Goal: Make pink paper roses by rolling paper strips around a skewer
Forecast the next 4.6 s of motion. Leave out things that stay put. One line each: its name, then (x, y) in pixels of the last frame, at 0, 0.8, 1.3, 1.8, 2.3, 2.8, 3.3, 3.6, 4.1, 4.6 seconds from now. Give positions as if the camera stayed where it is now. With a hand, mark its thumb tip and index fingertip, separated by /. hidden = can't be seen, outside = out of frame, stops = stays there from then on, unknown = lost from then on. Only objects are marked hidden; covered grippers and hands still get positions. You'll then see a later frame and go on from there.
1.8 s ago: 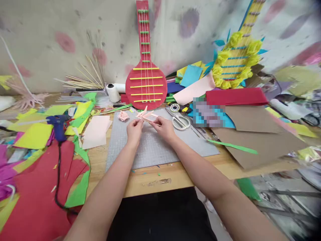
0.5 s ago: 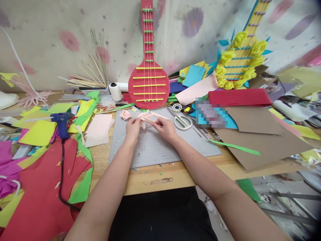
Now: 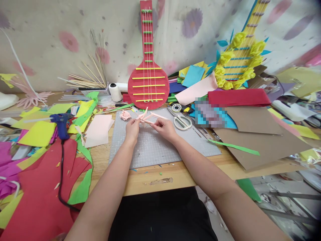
pink paper flower with pointed petals: (143, 116) (144, 120) (145, 119) (144, 119) (145, 121) (152, 124) (152, 123) (151, 125) (152, 125) (149, 120)
wooden skewer: (152, 123) (152, 122) (154, 123) (154, 125) (158, 109) (156, 119) (156, 116) (155, 122) (153, 121) (157, 111)
left hand: (140, 120)/(140, 124) (146, 123)/(140, 121) (141, 121)/(141, 121) (139, 121)/(138, 120) (141, 123)/(140, 120) (146, 123)/(144, 121) (147, 122)/(142, 120) (148, 124)/(145, 121) (146, 123)/(143, 120) (145, 122)/(142, 119)
right hand: (150, 124)/(156, 128) (151, 121)/(156, 127) (152, 124)/(154, 124) (153, 127)/(151, 122) (158, 120)/(160, 119) (154, 124)/(155, 125) (155, 124)/(156, 124) (153, 125)/(155, 125) (154, 124)/(155, 124) (156, 121)/(157, 119)

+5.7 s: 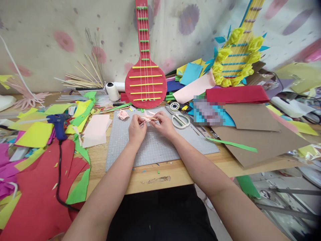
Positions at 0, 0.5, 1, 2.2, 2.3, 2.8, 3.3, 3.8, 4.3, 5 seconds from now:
left hand: (145, 123)/(142, 121) (145, 123)/(138, 120) (145, 124)/(139, 120) (140, 121)/(133, 117) (141, 122)/(134, 117) (143, 125)/(139, 117) (145, 122)/(140, 118) stops

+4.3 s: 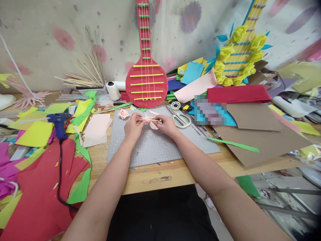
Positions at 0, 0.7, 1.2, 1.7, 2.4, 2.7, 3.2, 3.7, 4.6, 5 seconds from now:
wooden skewer: (152, 120) (154, 119) (156, 117) (157, 118) (158, 116) (157, 115) (158, 115) (154, 120) (151, 121) (152, 122)
left hand: (146, 122)/(141, 117) (144, 122)/(143, 119) (141, 122)/(140, 116) (156, 127)/(151, 121) (152, 125)/(149, 121) (151, 124)/(149, 121) (149, 120)/(149, 121) (148, 121)/(147, 120) (149, 123)/(146, 119) (148, 126)/(152, 121)

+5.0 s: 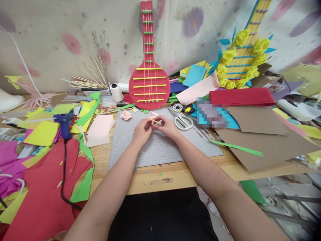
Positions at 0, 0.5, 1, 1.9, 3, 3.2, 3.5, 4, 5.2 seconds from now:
left hand: (151, 127)/(154, 122) (152, 126)/(154, 122) (150, 126)/(154, 122) (152, 126)/(155, 122) (149, 125)/(153, 121) (150, 126)/(154, 121) (151, 125)/(153, 120) (150, 124)/(150, 116) (149, 125)/(152, 118)

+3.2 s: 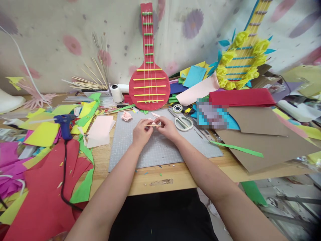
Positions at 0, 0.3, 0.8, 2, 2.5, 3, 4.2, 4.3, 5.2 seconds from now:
pink paper flower with pointed petals: (155, 123) (155, 122) (152, 122) (153, 123) (153, 124) (152, 123) (152, 119) (154, 114) (146, 119)
wooden skewer: (153, 125) (151, 127) (151, 125) (156, 120) (157, 119) (156, 120) (154, 121) (155, 122) (144, 135)
left hand: (150, 127)/(154, 122) (151, 126)/(153, 121) (150, 125)/(150, 116) (150, 126)/(152, 119) (149, 125)/(151, 118) (148, 125)/(150, 118) (145, 121)/(145, 115) (144, 119)/(144, 118) (148, 126)/(150, 122)
right hand: (157, 127)/(154, 124) (155, 127)/(153, 123) (159, 127)/(153, 120) (156, 125)/(156, 122) (155, 125)/(155, 123) (155, 125)/(154, 123) (158, 124)/(160, 124) (161, 121)/(160, 121) (153, 123)/(152, 125)

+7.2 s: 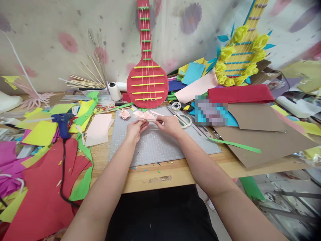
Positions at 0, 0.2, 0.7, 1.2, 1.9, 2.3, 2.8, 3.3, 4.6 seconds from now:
pink paper flower with pointed petals: (145, 116) (146, 117) (146, 120) (146, 118) (153, 117) (152, 118) (146, 115) (154, 117) (151, 127)
wooden skewer: (147, 120) (148, 121) (149, 122) (150, 124) (160, 135) (160, 133) (151, 124) (161, 135) (133, 135)
left hand: (145, 120)/(145, 118) (145, 120)/(146, 118) (147, 122)/(147, 118) (146, 120)/(147, 120) (152, 121)/(151, 120) (151, 121)/(150, 121) (145, 118)/(143, 119) (151, 121)/(148, 121) (146, 123)/(149, 116)
right hand: (155, 122)/(157, 123) (155, 121)/(158, 123) (154, 122)/(158, 129) (151, 124)/(153, 113) (154, 118)/(154, 117) (153, 118)/(153, 118) (149, 126)/(153, 124) (151, 121)/(150, 119) (151, 121)/(152, 121)

